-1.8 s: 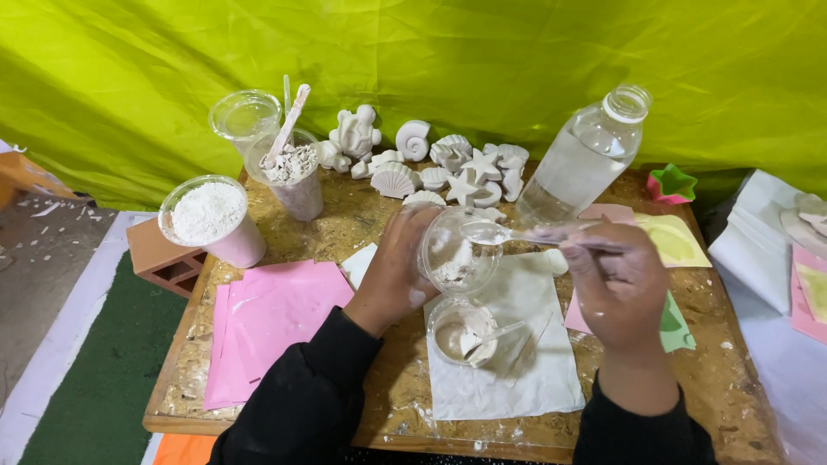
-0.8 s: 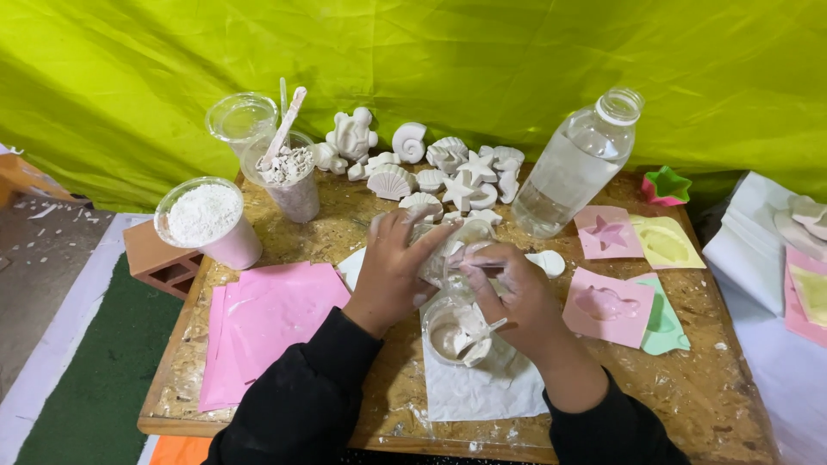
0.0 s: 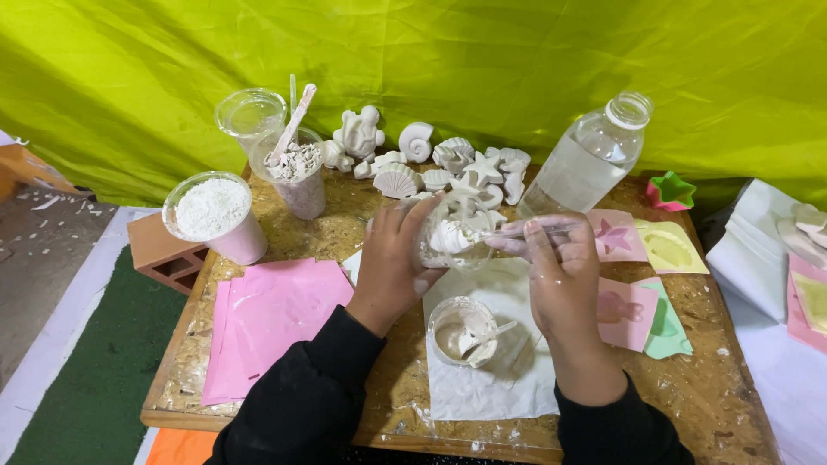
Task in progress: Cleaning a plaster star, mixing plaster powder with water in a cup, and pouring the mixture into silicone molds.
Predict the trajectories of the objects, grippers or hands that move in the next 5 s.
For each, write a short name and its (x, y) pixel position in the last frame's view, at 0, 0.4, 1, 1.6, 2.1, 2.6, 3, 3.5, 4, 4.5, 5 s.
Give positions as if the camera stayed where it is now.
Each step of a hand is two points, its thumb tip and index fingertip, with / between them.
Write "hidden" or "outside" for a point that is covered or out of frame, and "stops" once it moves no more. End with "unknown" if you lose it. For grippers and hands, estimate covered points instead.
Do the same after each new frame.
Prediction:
large clear cup with a little plaster powder: (455, 235) (452, 231) (425, 215) (452, 236) (327, 206) (321, 215) stops
clear plastic spoon: (498, 234) (505, 230) (494, 297) (490, 236) (352, 168) (342, 176) stops
small plastic mixing cup: (463, 332) (463, 332) (463, 332) (463, 332) (463, 332) (463, 332) (463, 332) (457, 289) (474, 246) (471, 251) (464, 248)
plaster-coated plastic spoon: (490, 337) (490, 337) (490, 337) (490, 337) (490, 337) (490, 337) (490, 337) (480, 257) (474, 217) (470, 220) (464, 216)
clear water bottle: (583, 163) (583, 163) (583, 163) (583, 163) (583, 163) (590, 167) (589, 168) (597, 174) (581, 192) (550, 214) (558, 214)
left hand: (444, 267)/(434, 199) (449, 267)/(430, 200) (434, 244)/(397, 186) (467, 268)/(438, 201) (377, 211)/(295, 187) (370, 242)/(265, 199) (456, 381)/(417, 259) (488, 336)/(471, 258) (522, 281)/(464, 216) (518, 282)/(464, 216) (516, 277)/(457, 216)
right hand: (537, 224)/(541, 223) (556, 218)/(564, 217) (518, 282)/(521, 281) (519, 251)/(535, 211) (570, 200)/(643, 181) (537, 193)/(643, 154) (544, 192)/(618, 164) (548, 194)/(631, 160) (531, 210)/(615, 170) (519, 234)/(585, 193) (535, 227)/(583, 198)

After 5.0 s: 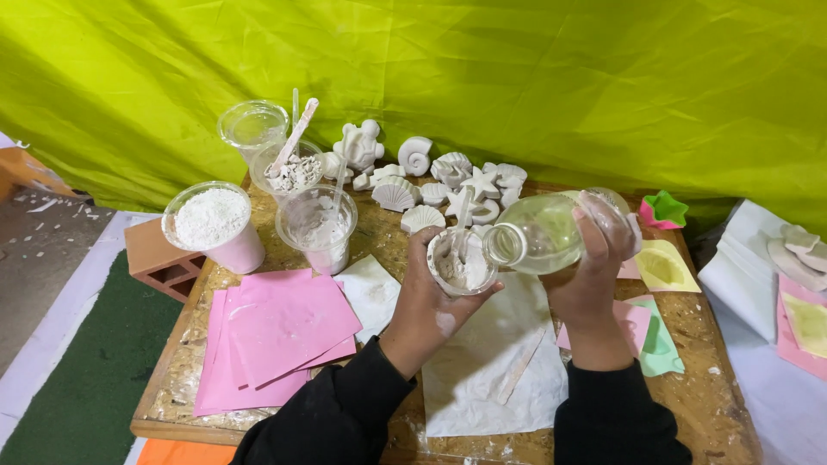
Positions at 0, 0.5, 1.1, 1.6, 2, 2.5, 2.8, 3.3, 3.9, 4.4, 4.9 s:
small plastic mixing cup: (461, 262) (463, 262) (463, 262) (463, 262) (467, 265) (471, 263) (475, 266) (486, 284) (483, 280) (481, 273) (475, 264)
plaster-coated plastic spoon: (461, 231) (465, 228) (465, 229) (463, 229) (473, 230) (481, 233) (489, 233) (505, 265) (507, 273) (522, 274) (518, 278)
clear water bottle: (553, 231) (560, 230) (560, 230) (552, 231) (554, 211) (580, 191) stops
left hand: (512, 293)/(455, 231) (515, 290)/(458, 230) (515, 290)/(461, 231) (516, 289)/(461, 229) (500, 291)/(455, 226) (507, 295)/(470, 226) (505, 297)/(477, 231) (518, 315)/(498, 254) (516, 314)/(495, 259) (523, 304)/(497, 249) (514, 295)/(481, 239)
right hand: (531, 243)/(577, 217) (538, 234)/(579, 213) (536, 231)/(579, 213) (526, 236)/(574, 212) (510, 229)/(590, 195) (533, 208)/(623, 175) (542, 203)/(632, 176) (503, 267)/(503, 260) (501, 275)/(509, 266) (525, 269)/(540, 270) (510, 281)/(521, 275)

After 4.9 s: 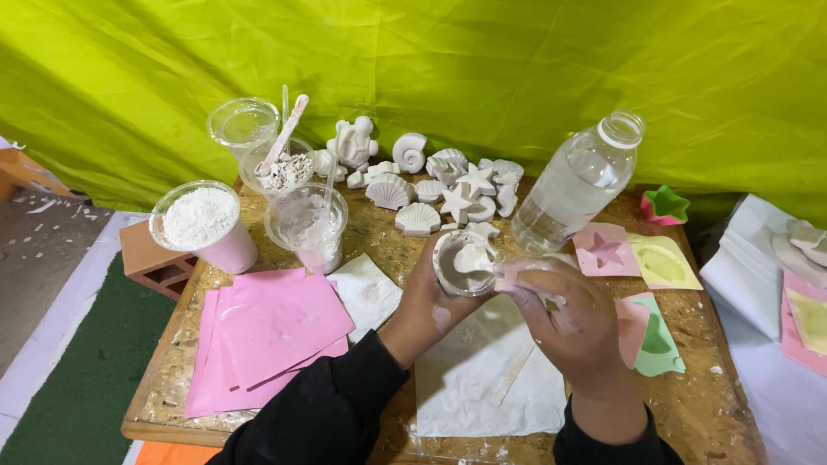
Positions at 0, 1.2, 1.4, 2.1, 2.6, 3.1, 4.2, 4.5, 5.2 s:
small plastic mixing cup: (465, 264) (468, 275) (466, 274) (471, 279) (472, 280) (468, 273) (471, 277) (471, 277) (464, 270)
plaster-coated plastic spoon: (507, 278) (493, 279) (499, 275) (500, 299) (492, 295) (500, 277) (501, 286) stops
left hand: (505, 295)/(471, 238) (491, 297)/(478, 244) (495, 299)/(479, 247) (494, 309)/(482, 252) (498, 309)/(485, 260) (494, 294)/(481, 247) (495, 307)/(481, 246) (493, 302)/(481, 248) (489, 288)/(474, 245)
right hand: (499, 281)/(510, 274) (478, 303)/(471, 286) (488, 289)/(488, 285) (485, 304)/(480, 297) (486, 309)/(484, 292) (510, 288)/(520, 280) (509, 312)/(489, 300) (497, 305)/(496, 288) (497, 285)/(507, 281)

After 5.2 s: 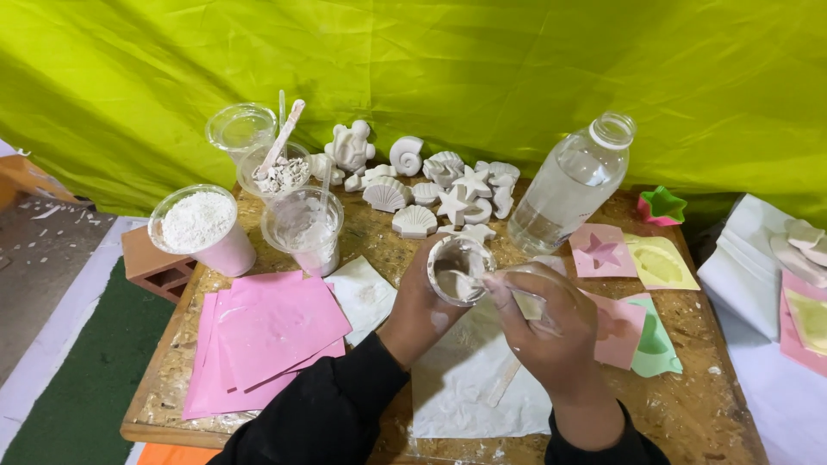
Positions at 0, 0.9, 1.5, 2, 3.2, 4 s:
small plastic mixing cup: (460, 270) (462, 276) (476, 300) (473, 298) (479, 291) (481, 295)
plaster-coated plastic spoon: (496, 287) (493, 286) (487, 299) (482, 307) (483, 300) (482, 300)
left hand: (485, 288)/(470, 245) (486, 301)/(470, 251) (484, 321)/(481, 261) (482, 327)/(471, 256) (486, 297)/(478, 263) (480, 301)/(463, 267)
right hand: (492, 285)/(501, 281) (497, 301)/(507, 296) (491, 308)/(492, 301) (478, 329)/(475, 316) (485, 305)/(488, 297) (482, 304)/(489, 297)

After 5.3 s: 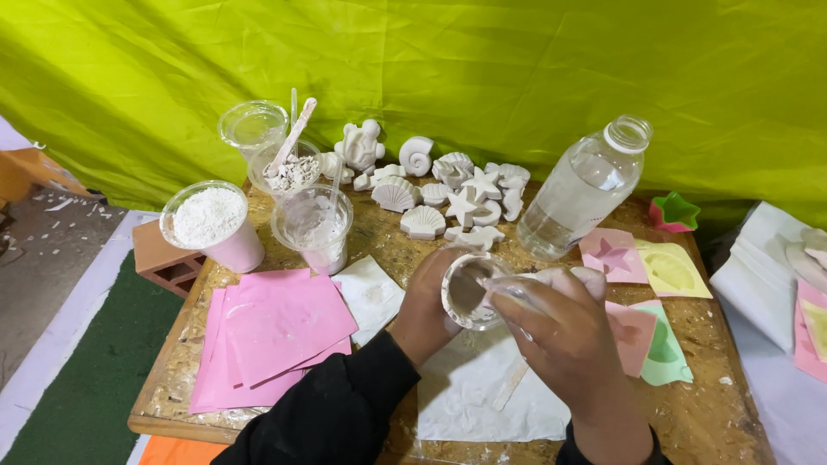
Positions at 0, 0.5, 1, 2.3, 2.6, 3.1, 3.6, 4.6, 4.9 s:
small plastic mixing cup: (476, 291) (478, 287) (481, 289) (480, 277) (486, 299) (484, 293) (486, 297) (487, 306) (482, 306)
plaster-coated plastic spoon: (505, 291) (502, 299) (497, 296) (503, 300) (507, 301) (499, 300) (504, 303) (508, 310) (495, 308)
left hand: (493, 293)/(489, 266) (486, 290)/(489, 269) (488, 300)/(474, 253) (482, 297)/(482, 260) (465, 311)/(483, 261) (477, 301)/(488, 254) (482, 312)/(484, 256) stops
right hand: (504, 303)/(491, 297) (502, 299)/(498, 300) (498, 302)/(498, 303) (518, 322)/(491, 316) (509, 303)/(498, 297) (503, 301)/(499, 305) (502, 315)/(490, 309) (509, 318)/(498, 315) (491, 325)/(481, 320)

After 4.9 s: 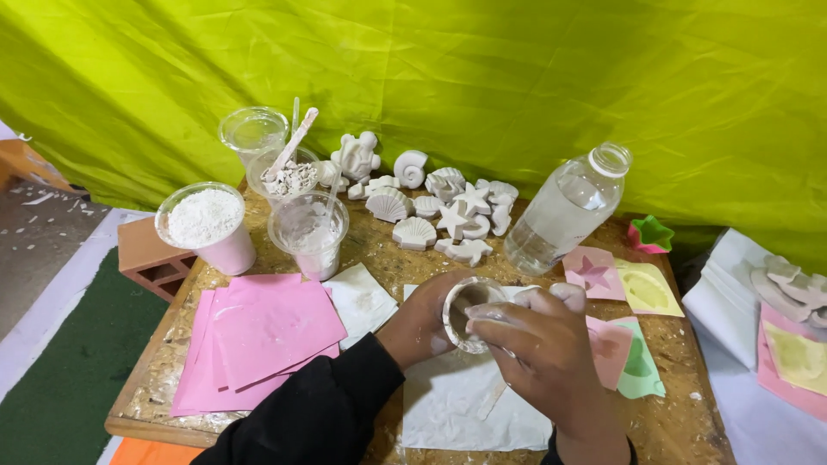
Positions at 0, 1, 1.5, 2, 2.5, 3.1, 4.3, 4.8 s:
small plastic mixing cup: (474, 314) (476, 308) (475, 312) (476, 311) (475, 305) (467, 288) (481, 314) (479, 310)
plaster-coated plastic spoon: (488, 315) (513, 304) (496, 313) (507, 315) (510, 310) (512, 306) (504, 323) (499, 308)
left hand: (476, 325)/(479, 270) (486, 308)/(490, 288) (457, 321)/(484, 292) (482, 317)/(485, 285) (464, 325)/(472, 263) (482, 318)/(471, 267) (475, 332)/(491, 282) (472, 327)/(491, 280)
right hand: (484, 331)/(475, 326) (521, 314)/(531, 317) (501, 323)/(480, 321) (516, 325)/(511, 321) (506, 317)/(499, 314) (527, 322)/(523, 324) (505, 323)/(493, 325) (506, 316)/(490, 319)

